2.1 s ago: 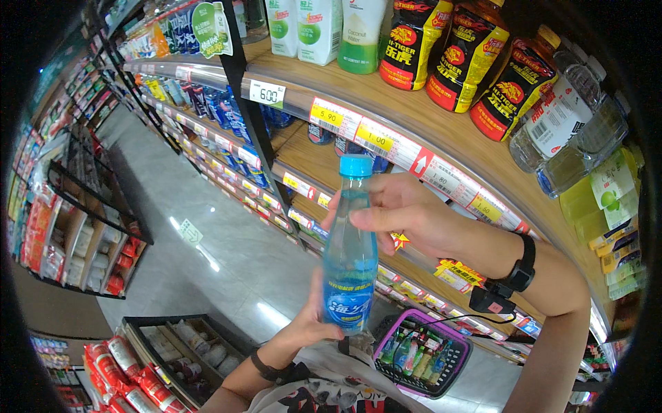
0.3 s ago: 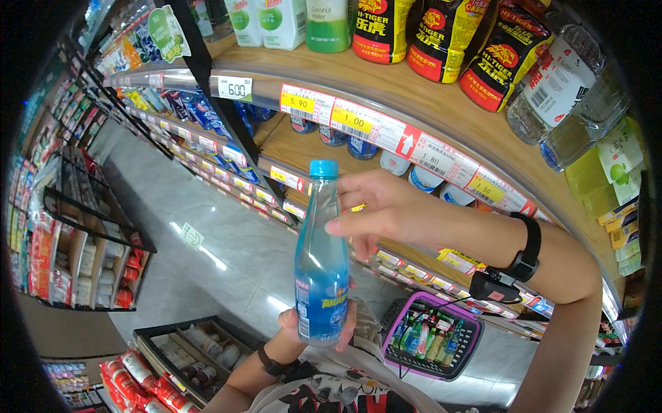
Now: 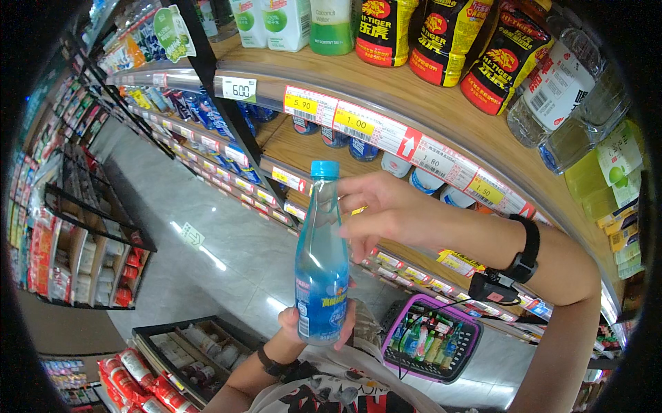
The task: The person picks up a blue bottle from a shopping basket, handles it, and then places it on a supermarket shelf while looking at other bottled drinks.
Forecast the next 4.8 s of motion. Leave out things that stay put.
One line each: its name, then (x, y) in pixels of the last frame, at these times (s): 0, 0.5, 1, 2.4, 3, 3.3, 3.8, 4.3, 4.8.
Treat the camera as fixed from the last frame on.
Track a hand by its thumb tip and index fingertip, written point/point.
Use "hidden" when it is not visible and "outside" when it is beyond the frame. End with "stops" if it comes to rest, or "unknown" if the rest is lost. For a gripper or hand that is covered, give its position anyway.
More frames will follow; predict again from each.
clear drink bottle with blue cap and label: (322, 258) (322, 263) (320, 267) (335, 252) (336, 256) (337, 257) (335, 266) (318, 270) (320, 270)
left hand: (277, 311)/(351, 282) (291, 318)/(349, 280) (290, 322)/(351, 286) (350, 315)/(330, 266) (353, 318)/(327, 272) (353, 322)/(327, 279) (349, 327)/(333, 283) (295, 323)/(347, 288) (298, 323)/(347, 287)
right hand: (337, 234)/(321, 214) (334, 241)/(315, 220) (332, 244)/(316, 222) (333, 250)/(326, 218) (334, 254)/(327, 224) (327, 249)/(341, 240) (321, 250)/(337, 246) (331, 251)/(318, 225) (328, 246)/(317, 221)

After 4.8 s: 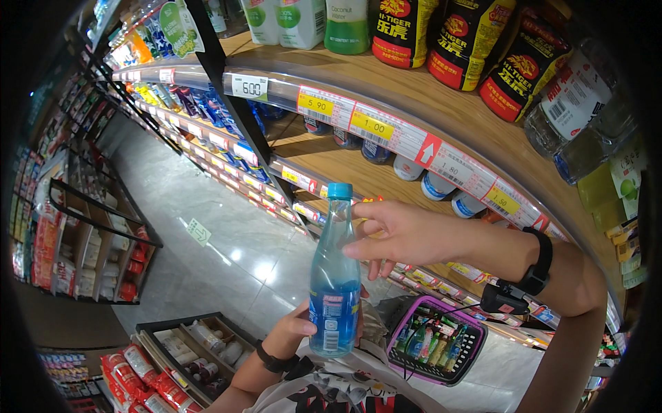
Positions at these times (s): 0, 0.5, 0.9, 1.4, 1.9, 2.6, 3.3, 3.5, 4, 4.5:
clear drink bottle with blue cap and label: (335, 276) (358, 250) (382, 240) (374, 247) (359, 249) (351, 214) (341, 229) (348, 260) (377, 257) (403, 274)
left hand: (311, 330)/(361, 293) (364, 307)/(351, 263) (396, 294)/(366, 250) (372, 303)/(364, 255) (354, 310)/(373, 273) (328, 284)/(363, 245) (286, 273)/(339, 255) (290, 291)/(335, 278) (322, 293)/(362, 275) (343, 316)/(396, 302)
right hand: (346, 253)/(333, 225) (363, 260)/(353, 213) (377, 245)/(380, 210) (369, 263)/(360, 218) (359, 266)/(347, 224) (347, 217)/(355, 186) (296, 306)/(343, 255) (293, 324)/(347, 277) (336, 328)/(377, 284) (397, 322)/(400, 314)

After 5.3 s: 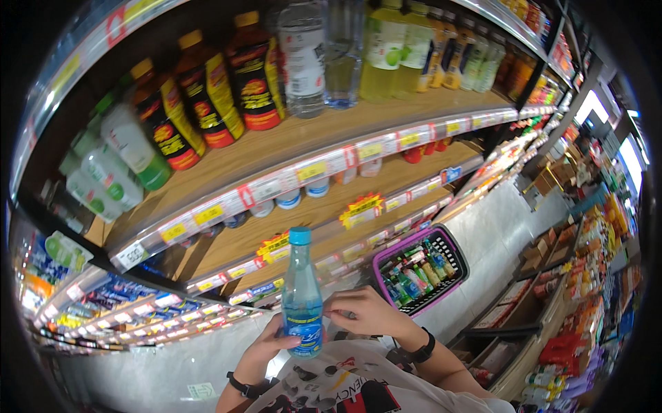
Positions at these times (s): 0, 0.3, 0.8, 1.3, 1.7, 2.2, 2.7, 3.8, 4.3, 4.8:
clear drink bottle with blue cap and label: (302, 295) (299, 306) (296, 299) (360, 285) (358, 289) (352, 290) (353, 290) (357, 291) (374, 291) (376, 286)
left hand: (298, 342)/(314, 311) (295, 354)/(308, 327) (293, 346)/(311, 319) (320, 355)/(328, 325) (319, 350)/(322, 335) (311, 347)/(307, 342) (310, 348)/(307, 344) (313, 348)/(313, 342) (326, 349)/(328, 341) (331, 341)/(332, 333)
right hand: (332, 317)/(331, 312) (322, 323)/(321, 316) (328, 320)/(328, 313) (374, 291)/(346, 280) (371, 297)/(343, 289) (367, 297)/(339, 290) (369, 297)/(339, 288) (374, 298)/(340, 290) (387, 298)/(360, 288) (390, 292)/(361, 283)

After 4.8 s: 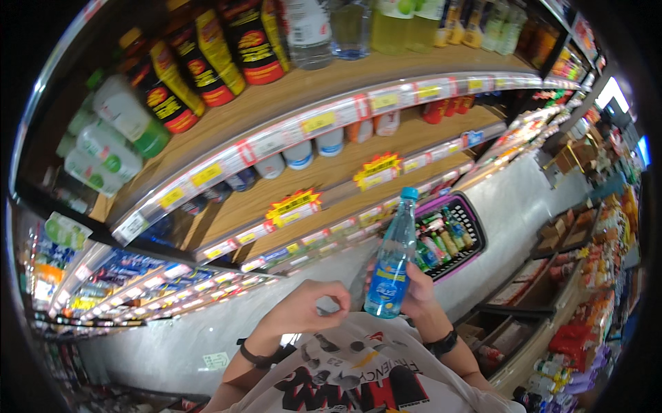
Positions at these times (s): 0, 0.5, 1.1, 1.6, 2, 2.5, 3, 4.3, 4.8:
clear drink bottle with blue cap and label: (394, 256) (281, 284) (205, 327) (218, 309) (224, 296) (319, 249) (312, 252) (193, 327) (260, 274)
left hand: (343, 316)/(344, 307) (272, 328)/(262, 299) (223, 367)/(218, 325) (233, 355)/(226, 308) (240, 366)/(219, 292) (310, 364)/(322, 315) (311, 369)/(318, 322) (182, 342)/(206, 315) (237, 324)/(248, 272)
right hand: (409, 264)/(378, 252) (305, 291)/(283, 273) (264, 352)/(231, 331) (279, 356)/(247, 330) (293, 341)/(259, 298) (340, 282)/(318, 264) (339, 287)/(311, 271) (271, 349)/(247, 335) (294, 305)/(281, 273)

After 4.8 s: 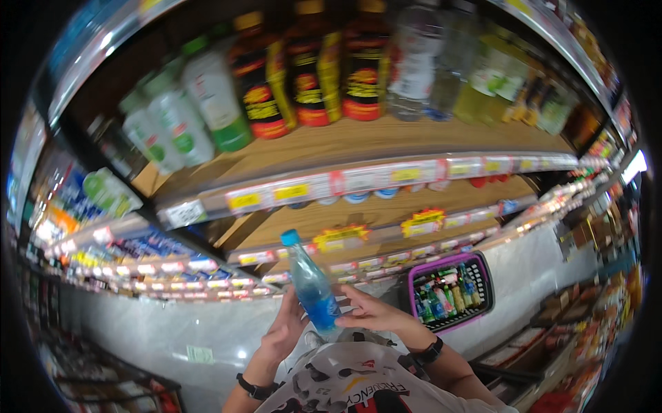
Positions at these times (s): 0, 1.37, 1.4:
clear drink bottle with blue cap and label: (312, 287) (445, 328) (443, 328)
left hand: (286, 330)/(299, 282) (447, 305)/(445, 286) (448, 305)/(446, 286)
right hand: (337, 321)/(327, 290) (442, 335)/(445, 335) (440, 332)/(443, 331)

